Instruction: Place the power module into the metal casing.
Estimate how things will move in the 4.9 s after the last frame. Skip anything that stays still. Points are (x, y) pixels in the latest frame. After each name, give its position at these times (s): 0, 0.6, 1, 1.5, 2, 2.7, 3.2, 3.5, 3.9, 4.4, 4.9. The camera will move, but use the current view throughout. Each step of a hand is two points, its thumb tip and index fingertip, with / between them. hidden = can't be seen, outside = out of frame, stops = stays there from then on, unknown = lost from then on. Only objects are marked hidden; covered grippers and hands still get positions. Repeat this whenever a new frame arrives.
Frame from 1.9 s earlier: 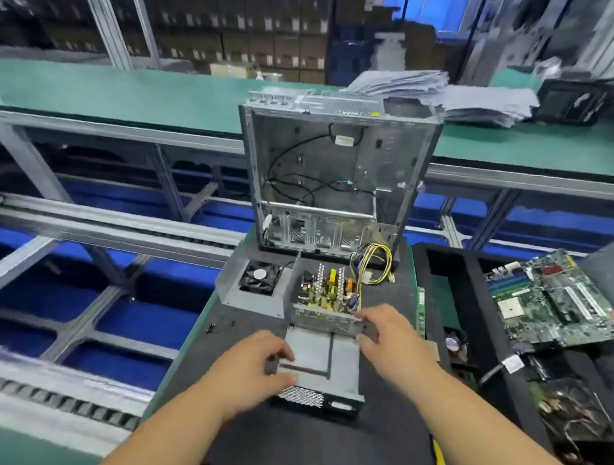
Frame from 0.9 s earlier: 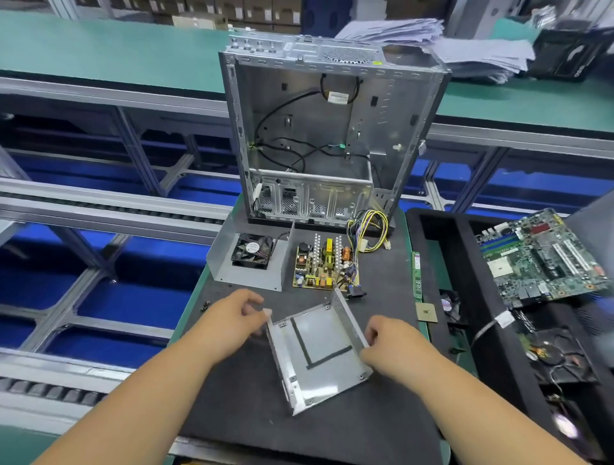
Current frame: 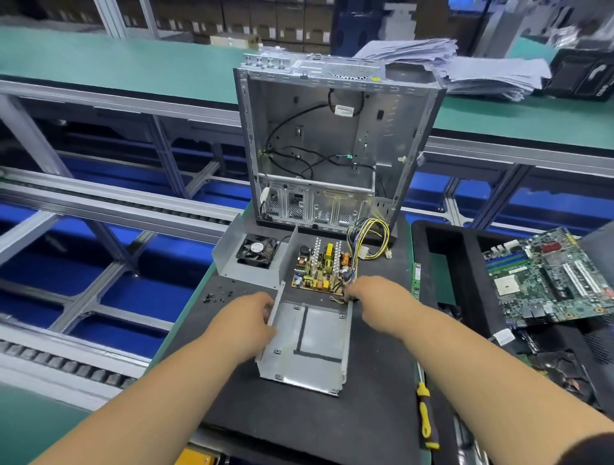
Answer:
grey metal casing tray: (309, 343) (325, 354) (329, 347) (333, 354) (318, 360) (298, 343) (298, 343) (298, 343) (298, 343) (290, 341) (330, 366)
power module circuit board with wires: (322, 268) (322, 268) (322, 268) (322, 268) (322, 268) (322, 268) (318, 271) (319, 273) (331, 260) (361, 265) (388, 275)
left hand: (272, 328)/(277, 310) (307, 304)/(313, 285) (329, 390)/(325, 375) (285, 349)/(284, 325) (287, 336)/(271, 305) (254, 281)/(257, 265) (229, 270)/(236, 259) (221, 266)/(229, 256) (230, 266)/(238, 257) (275, 302)/(274, 287) (305, 331)/(307, 305)
right hand: (369, 304)/(347, 296) (368, 359)/(376, 349) (335, 308)/(320, 279) (362, 310)/(369, 311) (357, 346)/(365, 345) (343, 284)/(353, 297) (307, 251)/(336, 255) (310, 256)/(330, 259) (325, 240)/(342, 250) (354, 246)/(372, 233) (388, 261)/(389, 230)

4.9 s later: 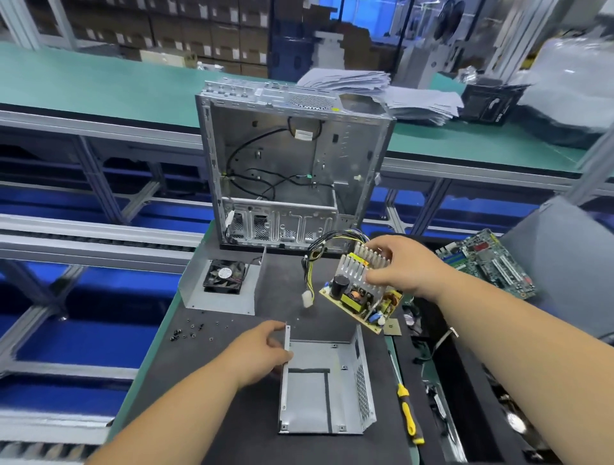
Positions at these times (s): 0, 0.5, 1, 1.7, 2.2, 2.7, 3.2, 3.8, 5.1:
grey metal casing tray: (324, 385) (338, 408) (338, 408) (338, 408) (338, 408) (338, 408) (338, 408) (338, 408) (291, 384)
power module circuit board with wires: (363, 288) (363, 300) (340, 336) (331, 363) (325, 355) (328, 359) (324, 369) (323, 388) (314, 388)
left hand: (290, 354)/(287, 327) (285, 261)/(314, 274) (254, 230)/(270, 243) (270, 261)/(255, 236) (322, 364)/(328, 301) (325, 366)/(326, 319) (324, 379)/(324, 330) (323, 393)/(321, 347) (296, 347)/(291, 336)
right hand: (365, 276)/(360, 246) (372, 296)/(354, 252) (348, 338)/(319, 292) (335, 363)/(308, 318) (326, 359)/(322, 313) (377, 308)/(363, 297) (357, 328)/(366, 322) (345, 337)/(344, 336) (312, 396)/(312, 348)

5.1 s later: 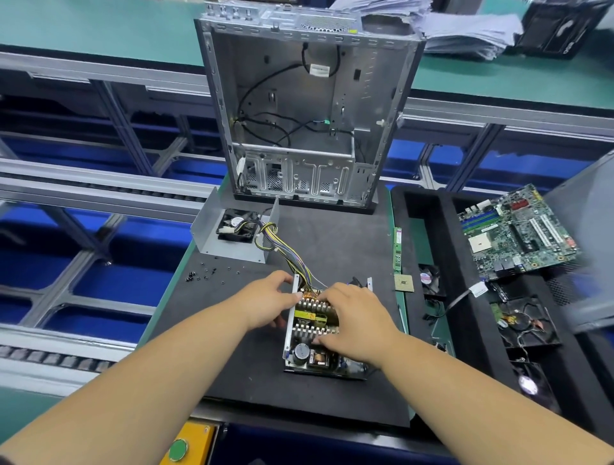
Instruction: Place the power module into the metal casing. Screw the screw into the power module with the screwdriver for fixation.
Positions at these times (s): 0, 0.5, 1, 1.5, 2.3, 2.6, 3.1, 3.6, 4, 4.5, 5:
grey metal casing tray: (291, 326) (291, 326) (292, 316) (358, 326) stops
power module circuit board with wires: (319, 334) (320, 334) (320, 325) (328, 315) stops
yellow and black screwdriver: (411, 354) (411, 354) (411, 354) (411, 354) (429, 364) (455, 368) (400, 288) (264, 240) (236, 229) (231, 219) (224, 221)
small screw: hidden hidden hidden hidden hidden hidden hidden hidden hidden (219, 254) (233, 241)
left hand: (301, 294)/(297, 284) (301, 294)/(297, 283) (298, 284)/(295, 271) (298, 261)/(289, 250) (367, 311)/(380, 305) (357, 320)/(374, 313) (257, 305)/(262, 298) (184, 286)/(192, 277) (223, 277)/(224, 271) (221, 255)/(223, 256) (230, 239)/(234, 240)
right hand: (313, 339)/(316, 296) (313, 342)/(314, 299) (312, 335)/(313, 290) (318, 294)/(325, 264) (404, 368)/(423, 357) (424, 351)/(429, 363) (377, 263)/(367, 258) (315, 245)/(298, 240) (291, 231)/(282, 240) (287, 235)/(282, 232) (285, 233)/(280, 230)

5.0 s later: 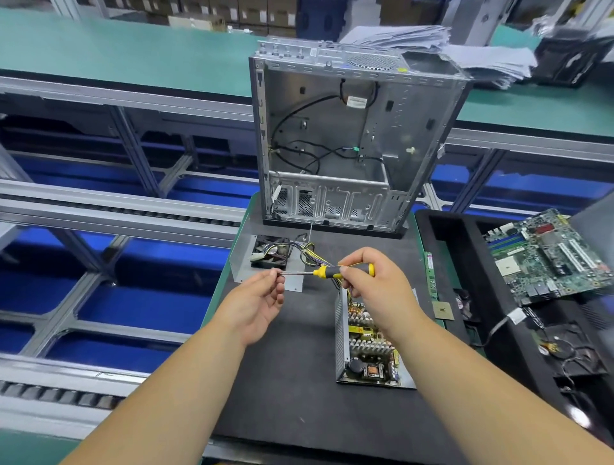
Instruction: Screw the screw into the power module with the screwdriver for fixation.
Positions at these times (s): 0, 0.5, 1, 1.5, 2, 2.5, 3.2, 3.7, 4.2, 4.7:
yellow and black screwdriver: (328, 272) (344, 273) (375, 272) (507, 340) (473, 378) (456, 383) (449, 381) stops
small screw: (280, 273) (293, 276) (328, 272) (427, 342) (423, 388) (416, 393) stops
left hand: (277, 271)/(282, 272) (289, 273)/(293, 275) (325, 275)/(329, 275) (384, 340)/(391, 307) (398, 352)/(389, 308) stops
right hand: (343, 268)/(339, 265) (357, 272)/(356, 266) (389, 269)/(390, 266) (492, 316)/(494, 316) (449, 348)/(456, 347) (435, 355)/(441, 354) (429, 358)/(426, 352) (416, 334)/(440, 344) (420, 345)/(443, 351) (420, 352)/(432, 341)

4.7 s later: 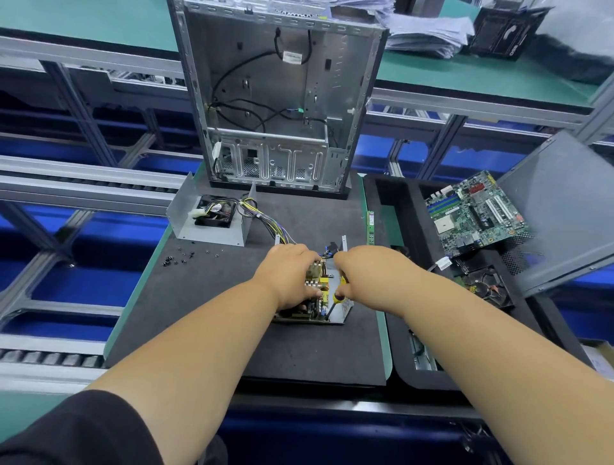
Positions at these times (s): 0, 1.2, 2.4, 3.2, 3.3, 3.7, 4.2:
right hand: (336, 282)/(346, 271) (334, 279)/(341, 270) (334, 259)/(354, 277) (329, 265)/(353, 279) (329, 273)/(343, 269) (335, 264)/(356, 276) (330, 274)/(340, 271)

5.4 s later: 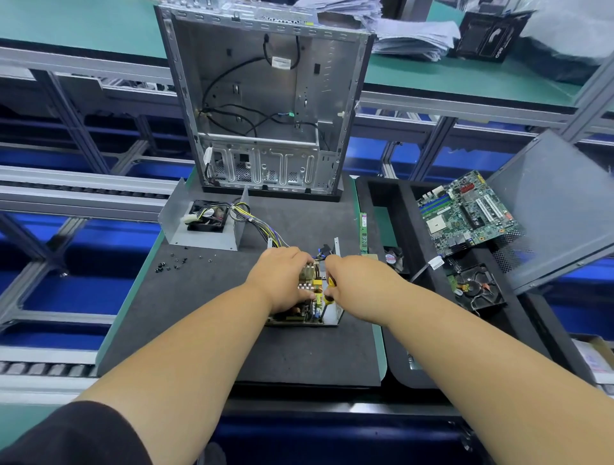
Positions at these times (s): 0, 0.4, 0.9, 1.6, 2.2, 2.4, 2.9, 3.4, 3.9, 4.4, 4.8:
yellow and black screwdriver: (330, 292) (328, 292) (329, 240) (225, 215) (235, 217) (240, 213) (242, 203) (259, 207) (295, 225) (330, 253) (345, 258)
small screw: hidden hidden hidden hidden hidden (207, 246) (204, 225) (220, 221) (248, 232) (274, 258) (285, 267)
left hand: (316, 292)/(312, 256) (317, 292)/(313, 256) (274, 249)/(275, 231) (174, 266)/(175, 255) (208, 253)/(211, 256) (208, 248)/(209, 248) (201, 226)/(203, 223) (217, 224)/(220, 221) (244, 234)/(247, 234) (270, 258)/(276, 259) (279, 267)/(288, 267)
right hand: (326, 285)/(333, 273) (322, 282)/(330, 272) (328, 231)/(337, 230) (233, 215)/(229, 211) (242, 215)/(239, 212) (249, 212)/(246, 208) (256, 195)/(254, 197) (275, 199)/(272, 202) (313, 220)/(309, 220) (349, 254)/(345, 248) (361, 249)/(361, 250)

